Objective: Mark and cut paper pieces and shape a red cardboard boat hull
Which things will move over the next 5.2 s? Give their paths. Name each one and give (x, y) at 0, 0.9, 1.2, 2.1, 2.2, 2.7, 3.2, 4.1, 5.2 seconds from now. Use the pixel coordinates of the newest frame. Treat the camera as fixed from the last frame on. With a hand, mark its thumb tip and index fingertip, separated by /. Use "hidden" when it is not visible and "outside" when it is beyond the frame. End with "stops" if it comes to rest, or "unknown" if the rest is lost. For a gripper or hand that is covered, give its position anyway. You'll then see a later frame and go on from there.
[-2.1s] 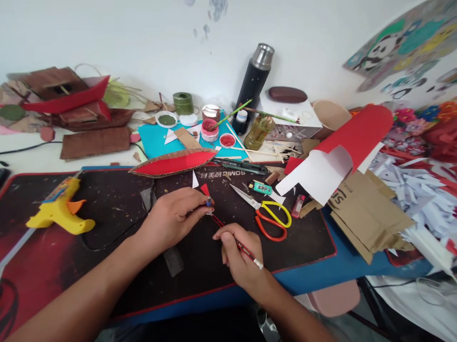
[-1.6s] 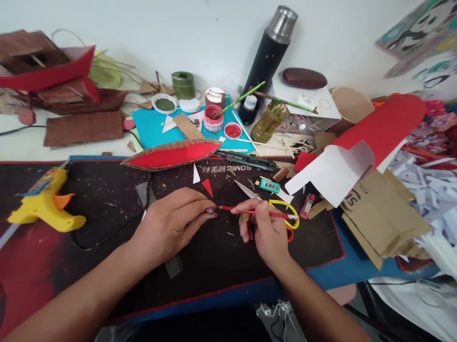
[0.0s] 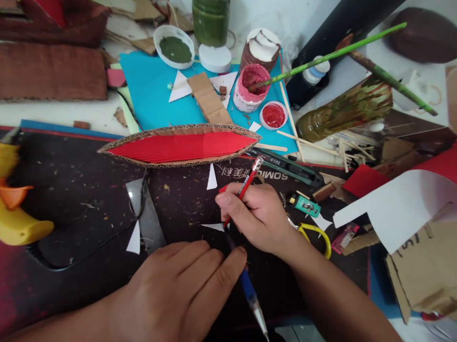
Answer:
red pencil: (243, 191) (242, 193) (246, 192) (277, 204) (282, 217) (278, 260) (278, 258) (278, 261) (266, 284)
blue pen: (247, 284) (246, 282) (245, 281) (238, 266) (235, 257) (225, 235) (225, 237) (227, 235) (229, 239)
white paper triangle: (216, 227) (216, 227) (216, 226) (224, 242) (227, 244) (237, 253) (237, 257) stops
left hand: (215, 283)/(244, 254) (213, 273)/(243, 255) (212, 273)/(244, 253) (232, 262)/(239, 249) (234, 258)/(237, 245) (231, 247)/(231, 236) (234, 251)/(231, 237) (235, 249)/(232, 234) (237, 254)/(235, 240)
right hand: (215, 193)/(223, 222) (213, 197)/(224, 220) (217, 194)/(225, 220) (249, 199)/(237, 221) (259, 210)/(240, 225) (259, 255)/(244, 254) (264, 252)/(245, 248) (259, 253)/(241, 252) (244, 278)/(229, 270)

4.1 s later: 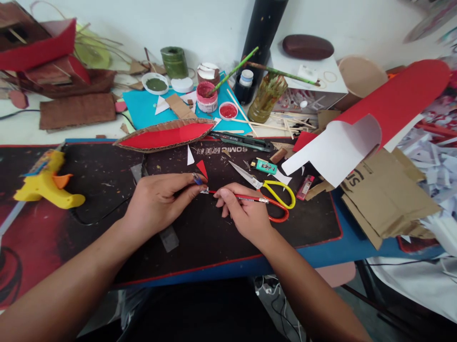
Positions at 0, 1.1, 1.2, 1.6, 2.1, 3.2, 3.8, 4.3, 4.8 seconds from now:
red pencil: (239, 197) (231, 211) (232, 211) (235, 206) (238, 203) (238, 201) (238, 201) (237, 200) (232, 203)
blue pen: (198, 181) (199, 182) (199, 182) (199, 182) (199, 183) (200, 182) (199, 182) (197, 184) (181, 166)
left hand: (203, 186)/(204, 184) (203, 188)/(206, 186) (204, 187)/(205, 186) (203, 188)/(207, 185) (204, 187)/(206, 184) (204, 188)/(206, 185) (203, 188)/(207, 186) (202, 188)/(207, 188) (191, 171)/(193, 171)
right hand: (222, 190)/(214, 199) (211, 204)/(206, 209) (211, 204)/(207, 210) (217, 199)/(212, 206) (218, 196)/(213, 205) (219, 195)/(213, 204) (219, 195)/(214, 203) (221, 195)/(210, 190) (215, 196)/(205, 197)

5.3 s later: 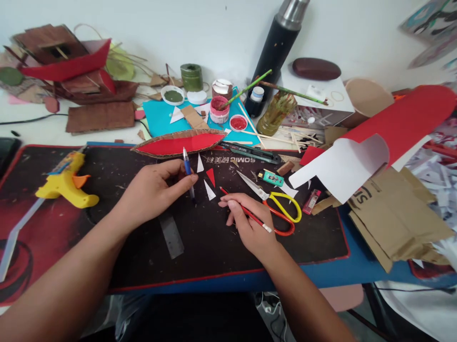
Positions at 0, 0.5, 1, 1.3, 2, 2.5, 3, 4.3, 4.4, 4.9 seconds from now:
red pencil: (246, 210) (247, 210) (248, 206) (248, 195) (244, 189) (255, 181) (269, 180) (267, 182) (266, 182) (265, 185)
blue pen: (189, 171) (203, 179) (204, 180) (199, 197) (195, 184) (181, 165) (212, 175) (204, 186) (207, 190) (168, 163)
white paper triangle: (210, 192) (210, 192) (211, 182) (210, 189) (207, 182) (187, 173) hidden (187, 173) (187, 173) hidden
paper triangle, red on one side and white on the other: (211, 176) (211, 176) (211, 176) (211, 176) (211, 176) (211, 176) hidden (216, 182) (216, 184) (219, 193)
left hand: (197, 176)/(192, 182) (202, 185)/(200, 187) (205, 184)/(202, 182) (197, 189)/(204, 189) (201, 184)/(201, 188) (185, 164)/(183, 166) (204, 174)/(207, 171) (205, 188)/(204, 181) (205, 190)/(206, 185) (189, 157)/(197, 176)
right hand: (231, 202)/(221, 201) (231, 201)/(221, 202) (234, 197)/(223, 197) (231, 186)/(219, 190) (224, 180)/(220, 188) (235, 171)/(230, 176) (252, 167)/(242, 172) (249, 170)/(240, 175) (247, 171)/(239, 176) (245, 173)/(236, 177)

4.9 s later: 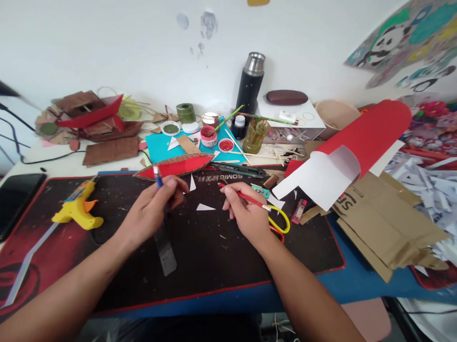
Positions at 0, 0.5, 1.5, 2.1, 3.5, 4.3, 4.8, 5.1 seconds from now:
red pencil: (245, 197) (241, 197) (235, 203) (235, 204) (232, 207) (234, 218) (230, 221) (229, 219)
blue pen: (160, 184) (176, 196) (185, 198) (186, 202) (186, 202) (190, 199) stops
left hand: (177, 178)/(187, 194) (200, 194)/(197, 200) (198, 203)/(198, 204) (198, 204)/(199, 204) (198, 206)/(200, 207) (200, 205)/(201, 207) stops
right hand: (226, 188)/(221, 192) (222, 189)/(219, 195) (216, 195)/(212, 201) (216, 196)/(212, 201) (212, 199)/(209, 206) (217, 209)/(210, 217) (213, 212)/(206, 218) (211, 211)/(206, 219)

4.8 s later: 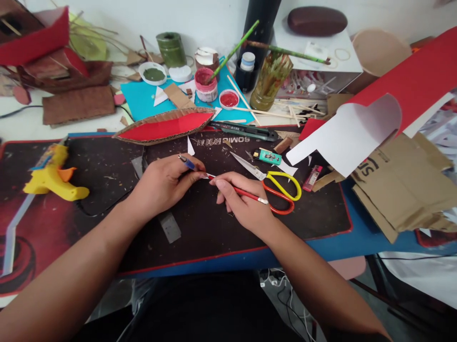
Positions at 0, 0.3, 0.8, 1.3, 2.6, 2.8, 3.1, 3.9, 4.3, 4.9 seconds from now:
red pencil: (238, 190) (236, 187) (234, 188) (234, 191) (221, 205) (221, 206) (224, 205) (232, 194) (235, 185) (236, 172)
blue pen: (190, 165) (191, 165) (192, 165) (192, 164) (193, 165) (193, 164) (192, 163) (191, 166) (192, 168) (195, 176)
right hand: (218, 180)/(210, 186) (215, 178)/(210, 188) (214, 179)/(208, 188) (211, 182)/(208, 193) (200, 196)/(200, 199) (201, 196)/(200, 200) (204, 195)/(203, 200) (211, 185)/(206, 192) (215, 177)/(209, 187) (213, 164)/(212, 181)

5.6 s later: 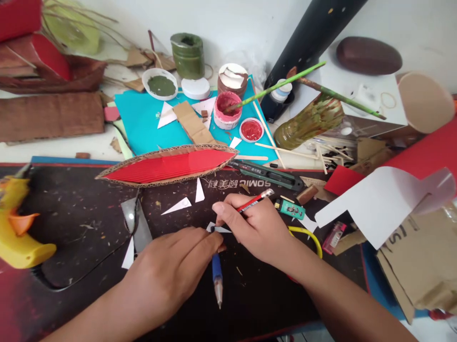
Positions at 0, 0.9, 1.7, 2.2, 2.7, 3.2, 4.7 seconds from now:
red pencil: (246, 205) (235, 194) (232, 198) (237, 200) (243, 198) (237, 200) (266, 273)
blue pen: (217, 269) (220, 267) (220, 268) (220, 270) (220, 267) (220, 267) (214, 234)
paper triangle, red on one side and white on the other: (218, 229) (215, 222) (211, 222) (213, 222) (214, 222) (211, 222) hidden
left hand: (206, 248)/(221, 243) (202, 256)/(222, 246) (203, 253)/(222, 244) (202, 253)/(222, 242) (200, 250)/(222, 241) (200, 250)/(224, 243) (214, 235)/(215, 241)
right hand: (213, 203)/(222, 229) (203, 195)/(217, 221) (199, 198)/(217, 223) (206, 199)/(222, 224) (208, 197)/(225, 223) (203, 201)/(218, 226) (218, 286)/(219, 252)

